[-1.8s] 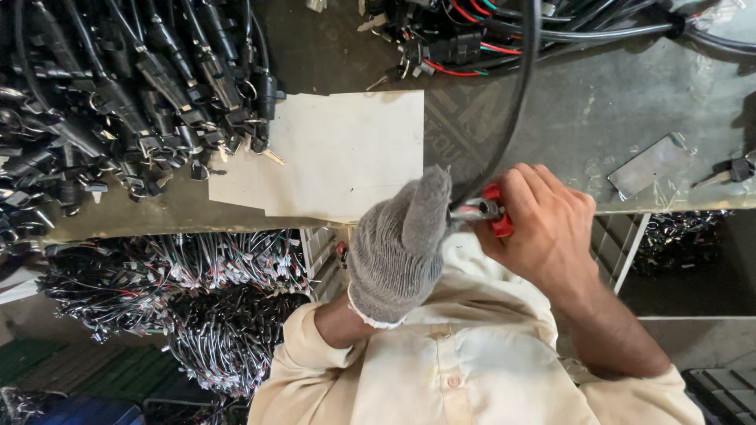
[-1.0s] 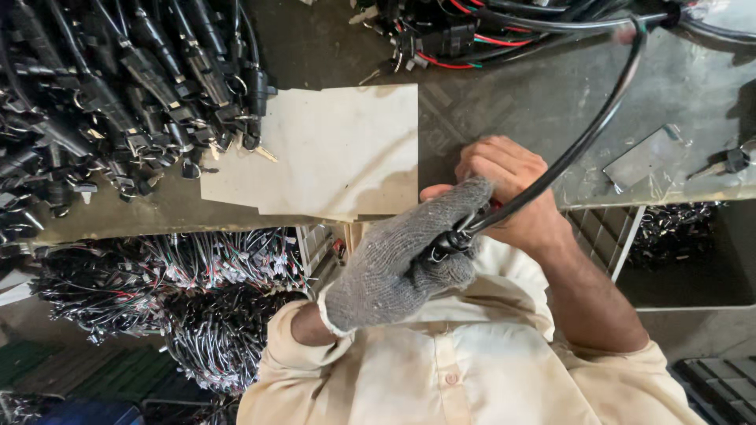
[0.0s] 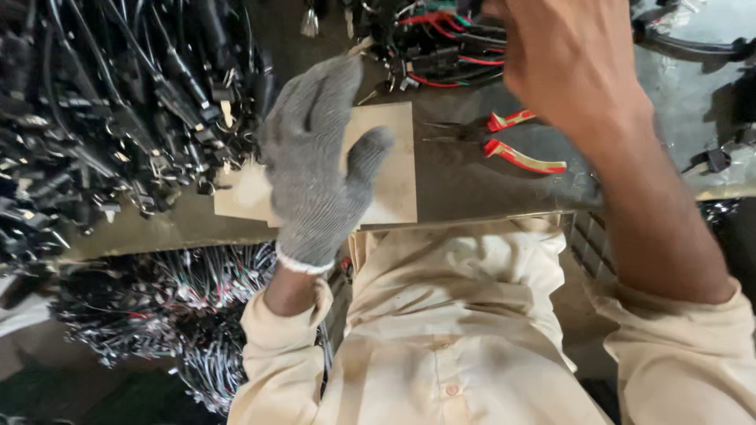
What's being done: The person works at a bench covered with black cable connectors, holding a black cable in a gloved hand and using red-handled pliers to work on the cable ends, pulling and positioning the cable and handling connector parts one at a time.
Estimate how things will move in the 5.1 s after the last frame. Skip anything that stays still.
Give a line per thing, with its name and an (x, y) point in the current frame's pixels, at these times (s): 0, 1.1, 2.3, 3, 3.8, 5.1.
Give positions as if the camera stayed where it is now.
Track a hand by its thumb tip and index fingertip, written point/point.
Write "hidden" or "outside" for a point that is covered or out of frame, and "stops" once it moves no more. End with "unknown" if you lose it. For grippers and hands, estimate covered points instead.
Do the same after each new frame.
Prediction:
black ignition switch with cable: hidden (503, 234) (536, 219) (399, 212) (395, 187) (453, 130)
left hand: (394, 136)/(338, 65) (394, 197)/(411, 152) (465, 238)/(479, 250) (444, 218)/(436, 190) (441, 204)/(440, 170) (446, 187)/(455, 150)
right hand: (521, 38)/(501, 31) (475, 257)/(462, 245) outside/(673, 97) (459, 212)/(465, 168) (460, 200)/(463, 167) (458, 206)/(478, 148)

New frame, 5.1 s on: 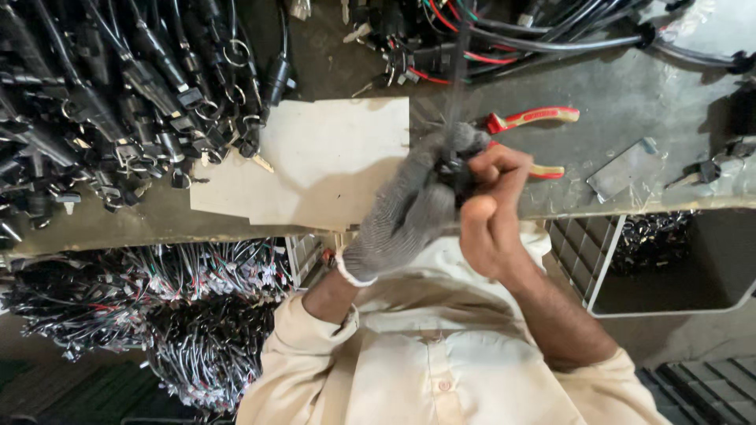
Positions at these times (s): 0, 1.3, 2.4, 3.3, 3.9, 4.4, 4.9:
red-handled pliers: (502, 128) (472, 208) (486, 221) (486, 157) stops
black ignition switch with cable: (452, 130) (485, 192) (506, 232) (366, 114) (265, 29) stops
black ignition switch with cable: hidden hidden hidden hidden (504, 162) (458, 249) (530, 252)
left hand: (442, 189)/(452, 150) (441, 261)/(434, 184) (451, 283)/(469, 208) (378, 142)/(336, 72) (486, 251)/(479, 186) (377, 219)/(411, 184) (487, 277)/(497, 255)
right hand: (452, 208)/(472, 147) (460, 211)/(465, 186) (443, 213)/(465, 197) (530, 46)/(512, 27) (538, 158)/(500, 162) (465, 269)/(459, 250) (578, 270)/(524, 221)

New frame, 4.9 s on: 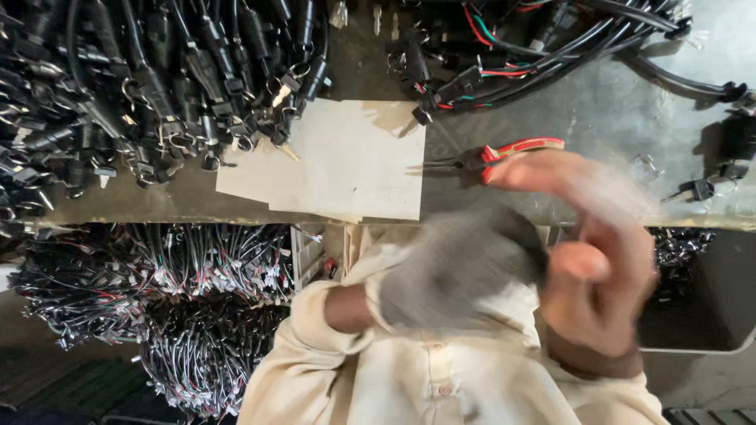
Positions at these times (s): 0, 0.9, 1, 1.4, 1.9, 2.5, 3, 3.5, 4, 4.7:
red-handled pliers: (494, 158) (494, 158) (494, 158) (494, 158) (494, 158) (494, 158) (494, 158) (495, 173) (492, 204) (488, 218)
black ignition switch with cable: (532, 254) (448, 193) (414, 181) (399, 220) (403, 196) (428, 188) (453, 166) (464, 170) (502, 199) (485, 191)
left hand: (490, 275)/(500, 256) (440, 192)/(445, 164) (451, 192)/(440, 160) (444, 234)/(424, 206) (460, 234)/(439, 197) (466, 235)/(484, 198) (468, 219)/(475, 198) (441, 210)/(449, 187) (446, 239)/(447, 192) (459, 242)/(443, 178)
right hand: (575, 247)/(528, 210) (460, 193)/(455, 152) (458, 209)/(457, 172) (468, 221)/(467, 187) (469, 225)/(462, 191) (468, 229)/(449, 206) (476, 227)/(465, 186) (473, 197)/(511, 151) (465, 211)/(484, 190) (464, 219)/(486, 198)

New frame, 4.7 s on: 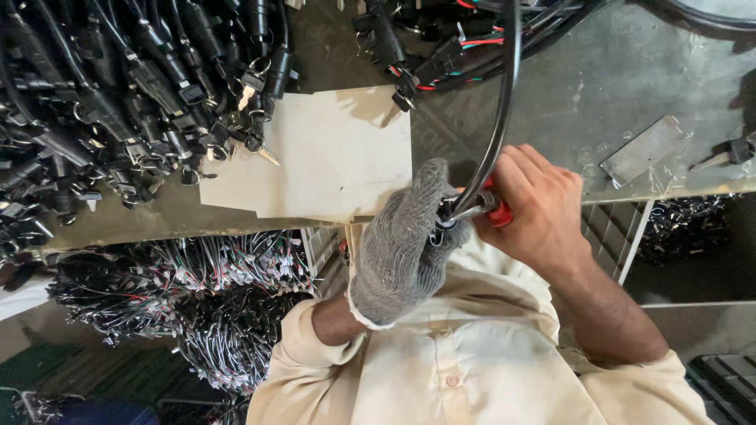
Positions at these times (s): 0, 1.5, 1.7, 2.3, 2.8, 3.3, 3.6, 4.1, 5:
red-handled pliers: (490, 204) (488, 212) (488, 207) (527, 116) stops
black ignition switch with cable: (484, 175) (518, 207) (503, 201) hidden hidden hidden hidden hidden hidden
black ignition switch with cable: hidden hidden hidden hidden (546, 8) (523, 168) (445, 307) (445, 204) (431, 156)
left hand: (461, 231)/(435, 167) (463, 269)/(474, 200) (453, 250)/(457, 179) (156, 101)/outside (421, 160)/(364, 90) (437, 219)/(454, 198) (432, 209)/(453, 192) (409, 271)/(425, 238) (412, 190)/(450, 163)
right hand: (467, 202)/(488, 178) (433, 193)/(477, 184) (462, 213)/(480, 185) (491, 48)/(498, 13) (617, 50)/(620, 44) (493, 224)/(457, 192) (431, 338)/(405, 318) (461, 256)/(479, 202) (559, 75)/(491, 75)

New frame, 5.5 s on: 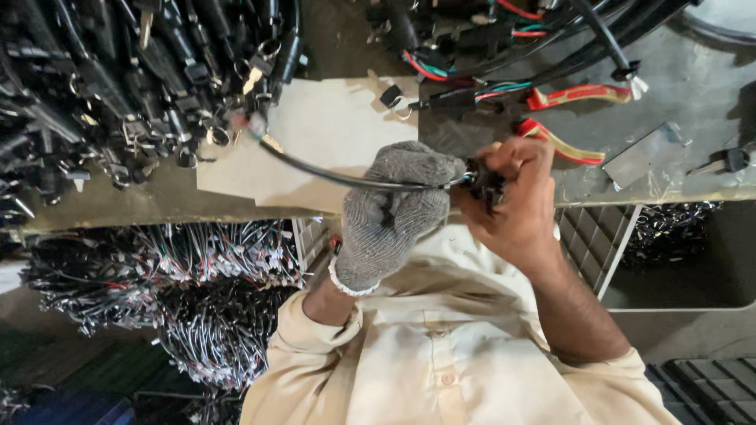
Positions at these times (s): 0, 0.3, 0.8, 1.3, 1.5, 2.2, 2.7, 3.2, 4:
black ignition switch with cable: (408, 187) (394, 206) (398, 209) (402, 192) (408, 188) (397, 216) (473, 161) (486, 207) (474, 219)
left hand: (437, 198)/(432, 174) (436, 217)/(413, 192) (458, 218)/(453, 200) (450, 210)/(439, 166) (452, 203)/(440, 172) (447, 255)/(457, 236) (473, 227)/(475, 161) (457, 243)/(461, 182) (434, 238)/(450, 194)
right hand: (450, 183)/(498, 145) (463, 198)/(462, 164) (461, 211)/(461, 177) (458, 209)/(457, 173) (457, 204)/(439, 191) (449, 257)/(432, 246) (470, 222)/(495, 171) (483, 211)/(502, 196) (476, 226)/(489, 216)

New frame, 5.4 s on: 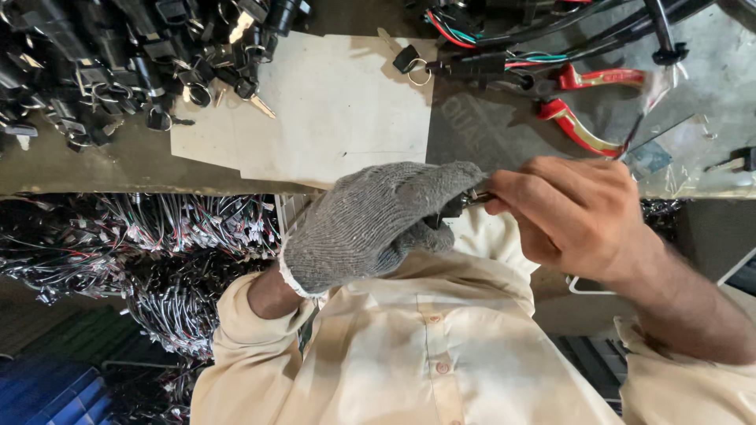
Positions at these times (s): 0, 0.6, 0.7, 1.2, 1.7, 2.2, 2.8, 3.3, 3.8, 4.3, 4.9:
red-handled pliers: (565, 93) (565, 93) (565, 93) (565, 93) (565, 93) (565, 93) (557, 104) (608, 177) (499, 181) (488, 189) (489, 191)
black ignition switch with cable: (484, 197) (473, 190) (470, 195) (465, 190) (476, 180) (494, 180) (460, 127) (504, 168) (508, 189) (496, 196) (502, 181)
left hand: (419, 231)/(457, 171) (438, 233)/(461, 165) (439, 231)/(462, 167) (437, 208)/(447, 169) (417, 193)/(439, 174) (427, 207)/(423, 148) (402, 179)/(423, 156) (429, 192)/(443, 158) (422, 207)/(427, 163) (429, 245)/(425, 188) (457, 236)/(447, 164)
right hand: (500, 191)/(496, 181) (481, 179)/(495, 173) (489, 175)/(492, 178) (458, 195)/(470, 158) (488, 184)/(501, 170) (458, 218)/(453, 194) (477, 141)/(535, 89) (513, 195)/(516, 165) (444, 169)/(509, 166) (437, 171)/(492, 171) (454, 181)/(477, 164)

